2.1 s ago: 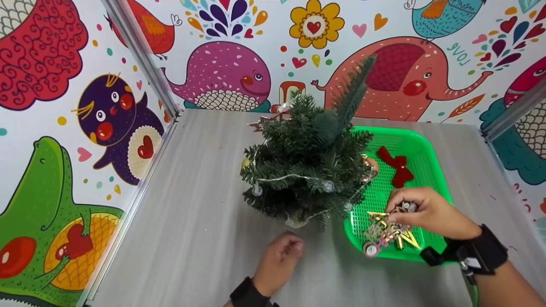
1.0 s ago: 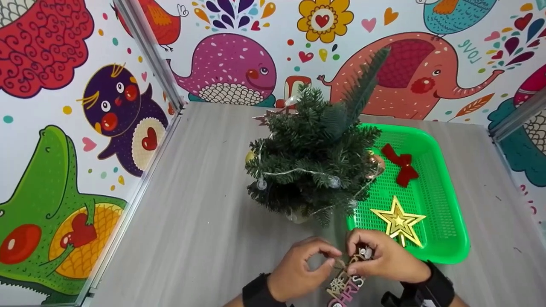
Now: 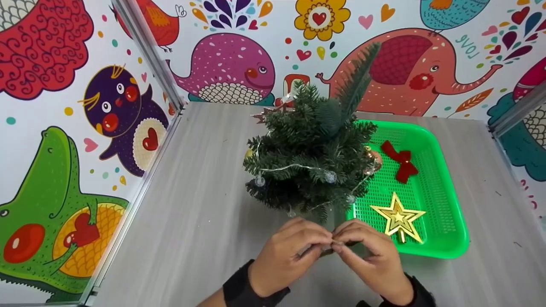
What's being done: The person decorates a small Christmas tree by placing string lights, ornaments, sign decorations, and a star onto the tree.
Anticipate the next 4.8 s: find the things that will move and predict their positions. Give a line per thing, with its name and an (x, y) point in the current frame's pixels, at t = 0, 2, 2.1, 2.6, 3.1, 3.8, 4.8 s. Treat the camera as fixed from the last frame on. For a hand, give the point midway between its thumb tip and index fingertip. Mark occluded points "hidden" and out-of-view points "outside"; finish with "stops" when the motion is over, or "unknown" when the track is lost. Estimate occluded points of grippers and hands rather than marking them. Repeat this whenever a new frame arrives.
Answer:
red velvet bow: (400, 161) (400, 161) (400, 161) (394, 154) (389, 157) (392, 148) (325, 232)
left hand: (327, 247) (274, 228) (271, 230) (275, 238) (278, 236) (274, 239) (320, 238)

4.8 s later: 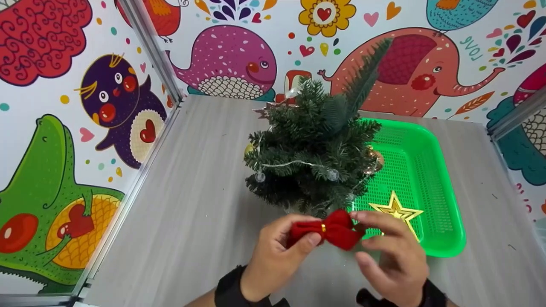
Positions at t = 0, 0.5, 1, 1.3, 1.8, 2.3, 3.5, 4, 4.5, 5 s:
red velvet bow: (326, 230) (340, 218) (350, 187) (344, 192) stops
gold star tree topper: (396, 214) (396, 214) (396, 214) (396, 214) (396, 214) (396, 214) (396, 220) (394, 216) (391, 202) (415, 180)
left hand: (321, 236) (328, 220) (329, 194) (321, 198) (320, 193) (319, 193) (264, 231) (267, 230) (269, 232) (286, 239)
right hand: (353, 251) (352, 220) (365, 187) (356, 191) (356, 188) (362, 187) (382, 211) (378, 213) (379, 202) (397, 184)

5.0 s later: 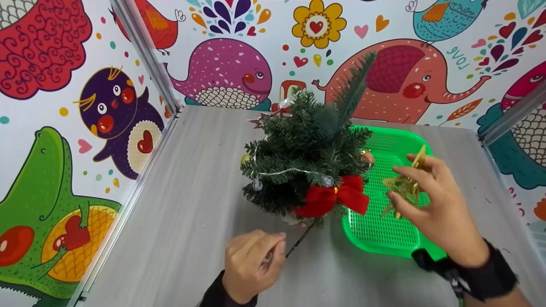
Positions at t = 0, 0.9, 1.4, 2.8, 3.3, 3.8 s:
gold star tree topper: (407, 185) (342, 232) (358, 140) (303, 57) (301, 73) (304, 89)
left hand: (282, 246) (323, 243) (325, 157) (286, 87) (285, 102) (286, 112)
right hand: (390, 189) (366, 223) (400, 132) (343, 69) (340, 80) (343, 97)

